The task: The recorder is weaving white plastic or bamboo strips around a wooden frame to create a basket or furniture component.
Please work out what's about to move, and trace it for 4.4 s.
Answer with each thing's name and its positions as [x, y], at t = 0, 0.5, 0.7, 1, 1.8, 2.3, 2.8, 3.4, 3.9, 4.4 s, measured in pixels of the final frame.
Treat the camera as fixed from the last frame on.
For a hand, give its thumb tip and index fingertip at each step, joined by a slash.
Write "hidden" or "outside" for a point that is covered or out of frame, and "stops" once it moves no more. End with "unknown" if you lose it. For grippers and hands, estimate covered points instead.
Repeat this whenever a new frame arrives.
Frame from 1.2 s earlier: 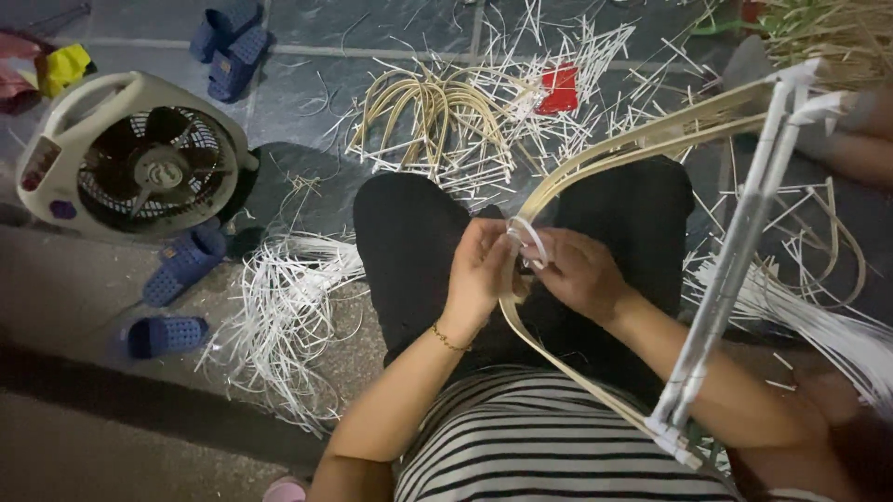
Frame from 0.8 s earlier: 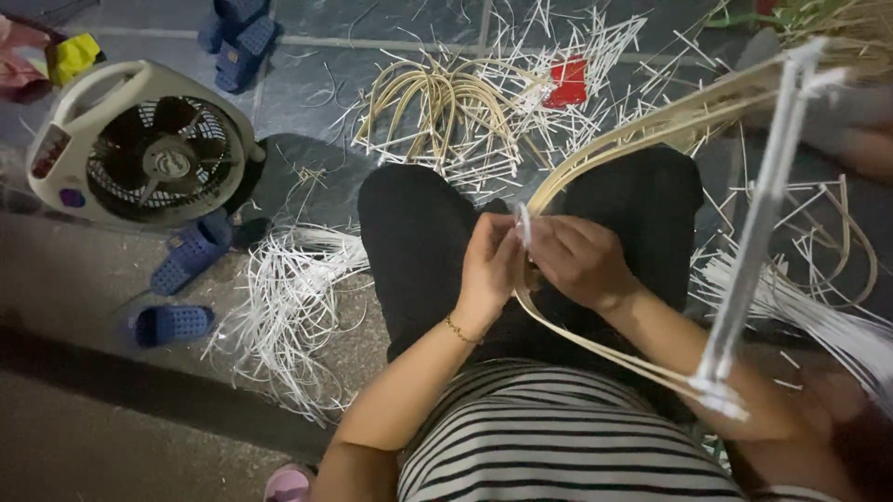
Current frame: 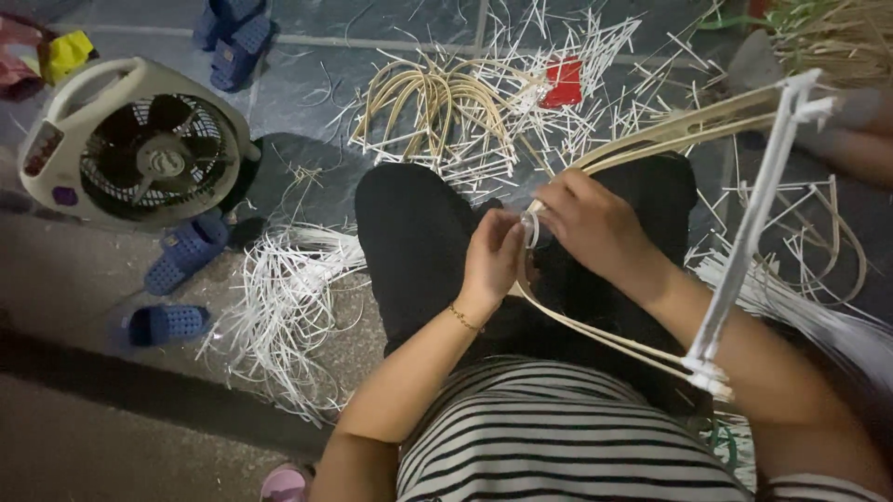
curved bamboo frame with white crossbars: [572, 174] [612, 180] [633, 188] [648, 207] [547, 184] [559, 180] [571, 177] [587, 175] [594, 179] [605, 194]
white binding strip: [530, 229] [537, 234] [540, 237] [544, 244] [535, 210] [539, 236] [533, 239] [561, 246] [566, 255] [569, 263]
left hand: [520, 228]/[522, 227] [529, 237]/[530, 231] [531, 239]/[532, 236] [533, 237]/[536, 239] [517, 216]/[533, 214] [526, 220]/[538, 221] [525, 227]/[537, 226] [549, 236]/[560, 252] [552, 254]/[568, 264] [551, 250]/[569, 261]
right hand: [539, 218]/[536, 189] [553, 216]/[555, 216] [555, 219]/[553, 214] [564, 225]/[567, 223] [559, 231]/[555, 224] [537, 265]/[538, 249] [540, 249]/[538, 233] [590, 246]/[584, 232] [598, 251]/[592, 236] [635, 259]/[627, 247]

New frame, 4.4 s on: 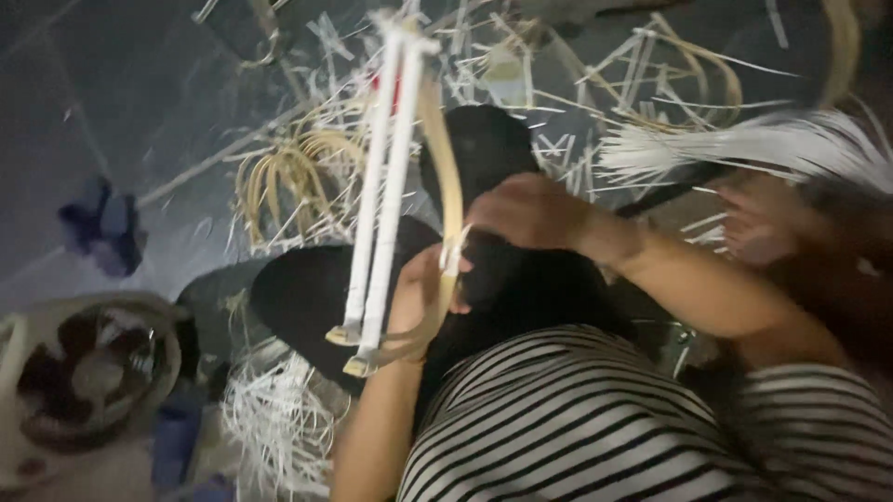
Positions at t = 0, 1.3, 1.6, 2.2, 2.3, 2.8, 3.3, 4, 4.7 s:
curved bamboo frame with white crossbars: [441, 174] [467, 172] [469, 176] [460, 170] [435, 165] [363, 181] [342, 180] [348, 188] [362, 217]
white binding strip: [452, 251] [516, 184] [515, 189] [475, 233] [450, 237] [345, 236] [331, 227] [327, 242] hidden
green-handled scissors: [678, 343] [679, 280] [650, 289] [598, 275] [616, 271] [620, 296] [636, 294] [636, 294] hidden
left hand: [428, 252]/[456, 246] [465, 235]/[480, 239] [472, 239]/[482, 224] [470, 248]/[460, 212] [441, 246]/[426, 202] [362, 236]/[365, 245] [347, 243]/[335, 248] [346, 247]/[347, 235] [323, 255]/[335, 259]
right hand: [501, 211]/[486, 208] [682, 301]/[690, 277] [627, 285]/[649, 257] [577, 284]/[596, 258] [611, 278]/[634, 256] [646, 321]/[648, 314] [717, 325]/[733, 316] [699, 304]/[704, 314] [590, 191]/[580, 190]

